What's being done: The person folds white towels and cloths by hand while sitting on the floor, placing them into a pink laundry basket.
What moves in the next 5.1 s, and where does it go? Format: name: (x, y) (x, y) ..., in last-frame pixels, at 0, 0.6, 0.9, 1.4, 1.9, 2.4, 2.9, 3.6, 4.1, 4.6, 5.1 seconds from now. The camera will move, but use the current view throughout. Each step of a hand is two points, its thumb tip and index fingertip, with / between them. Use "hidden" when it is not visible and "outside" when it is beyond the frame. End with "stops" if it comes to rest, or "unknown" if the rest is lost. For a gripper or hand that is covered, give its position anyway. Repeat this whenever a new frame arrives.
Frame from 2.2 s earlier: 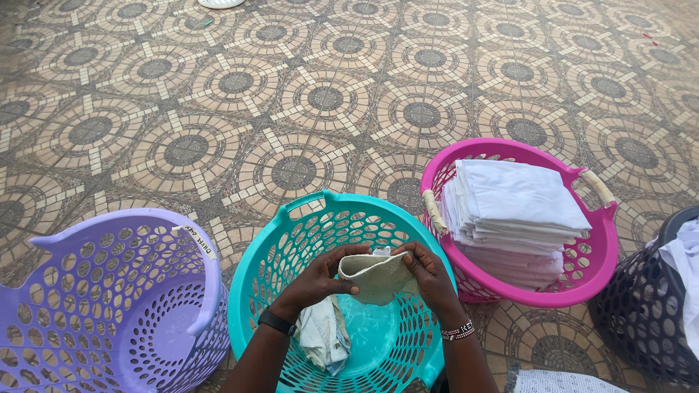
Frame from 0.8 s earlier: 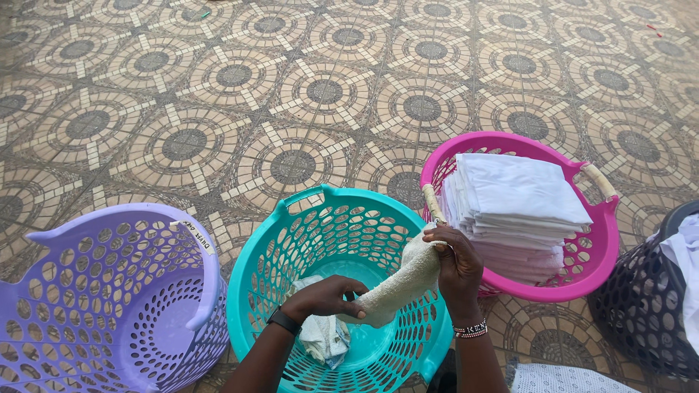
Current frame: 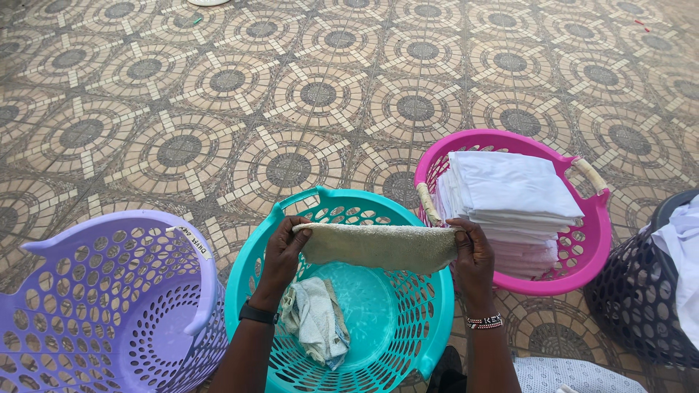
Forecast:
beige terry cloth: (378, 246) (507, 305) outside outside outside stops
white terry cloth: (317, 318) (317, 318) (317, 318) (317, 318) (317, 318) (317, 318) (317, 318) (319, 311) (371, 266) (377, 266) (371, 260)
left hand: (305, 233)/(309, 231) (458, 294)/(471, 294) outside outside outside outside (364, 290)/(364, 283) (370, 341)/(363, 328) (367, 270)/(367, 262) (340, 245)/(344, 233) (310, 239)/(323, 246)
right hand: (460, 236)/(451, 228) (671, 341)/(667, 334) outside outside outside outside (435, 293)/(426, 269) (383, 263)/(385, 251) (396, 270)/(395, 252) (383, 267)/(375, 251) (419, 252)/(398, 241)

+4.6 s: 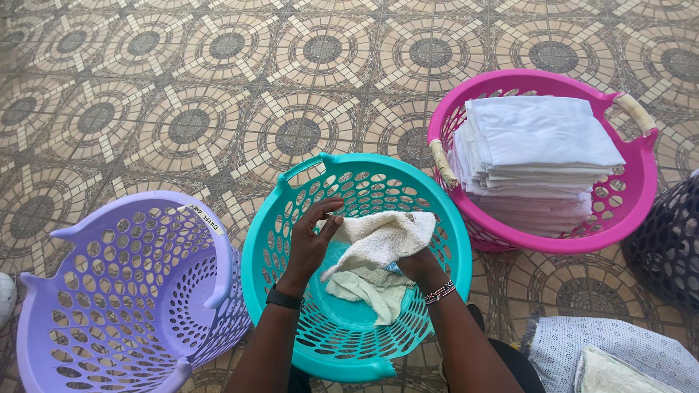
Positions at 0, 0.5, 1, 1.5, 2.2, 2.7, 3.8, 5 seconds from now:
white terry cloth: (382, 238) (380, 231) (348, 217) (373, 218) (392, 221) (376, 219) (373, 237) outside
left hand: (340, 220)/(344, 207) (309, 215)/(324, 221) (290, 207)/(285, 196) (310, 221)/(300, 215) (318, 223)/(307, 211) (303, 214)/(292, 201) (293, 207)/(296, 210) (618, 351)/(656, 362)
right hand: (391, 237)/(382, 221) (429, 218)/(406, 207) (421, 213)/(414, 212) (441, 211)/(441, 214) (462, 207)/(464, 199) (446, 209)/(448, 192) (443, 206)/(441, 220) outside

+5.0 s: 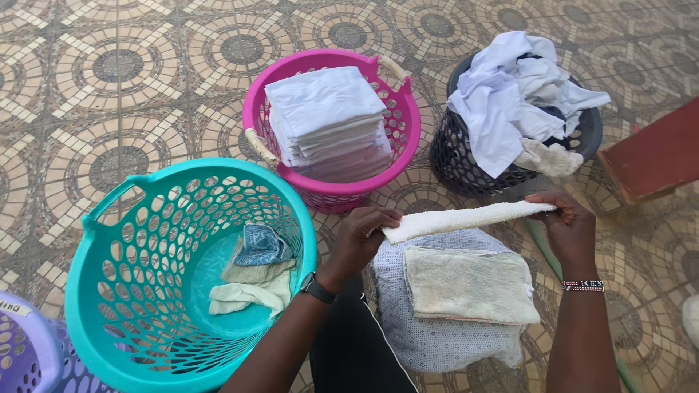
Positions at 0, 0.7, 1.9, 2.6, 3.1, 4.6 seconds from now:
white terry cloth: (464, 219) (467, 286) (454, 266) stops
pale yellow terry cloth: (251, 296) (251, 296) (251, 296) (251, 296) (253, 260) (172, 247)
left hand: (380, 237)/(394, 233) (432, 302)/(442, 309) (319, 226)/(304, 210) (249, 319)/(257, 317) (250, 266)/(254, 256) (111, 268)/(91, 254)
right hand: (535, 220)/(526, 207) (557, 326)/(541, 309) (382, 260)/(399, 229) (201, 227)/(207, 209) (224, 214)/(227, 201) (219, 217)/(225, 195)

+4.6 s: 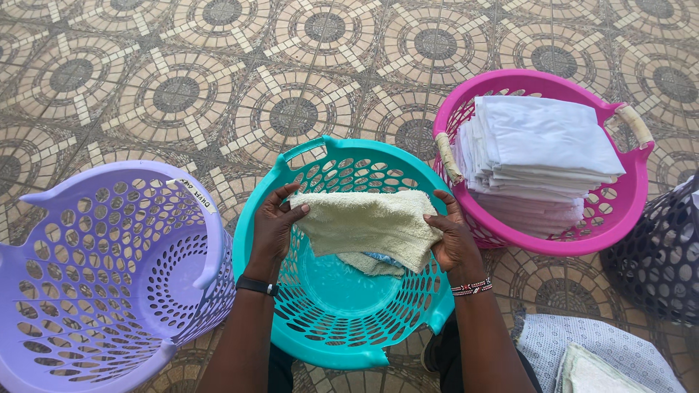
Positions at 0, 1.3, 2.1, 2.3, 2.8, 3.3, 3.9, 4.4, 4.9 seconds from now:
pale yellow terry cloth: (367, 224) (362, 222) (366, 234) (366, 226) (367, 217) (369, 215) (369, 206) (374, 205) (434, 242)
left hand: (308, 214)/(298, 193) (295, 212)/(303, 208) (285, 193)/(290, 198) (283, 192)/(287, 198) (299, 200)/(289, 200) (306, 207)/(295, 206) (292, 196)/(285, 187) (298, 201)/(295, 197) (337, 236)/(337, 226)
right hand: (419, 216)/(430, 196) (422, 225)/(426, 214) (454, 206)/(449, 213) (448, 206)/(444, 212) (442, 208)/(446, 207) (445, 209)/(447, 211) (452, 206)/(458, 203) (450, 209)/(452, 198) (545, 237)/(540, 237)

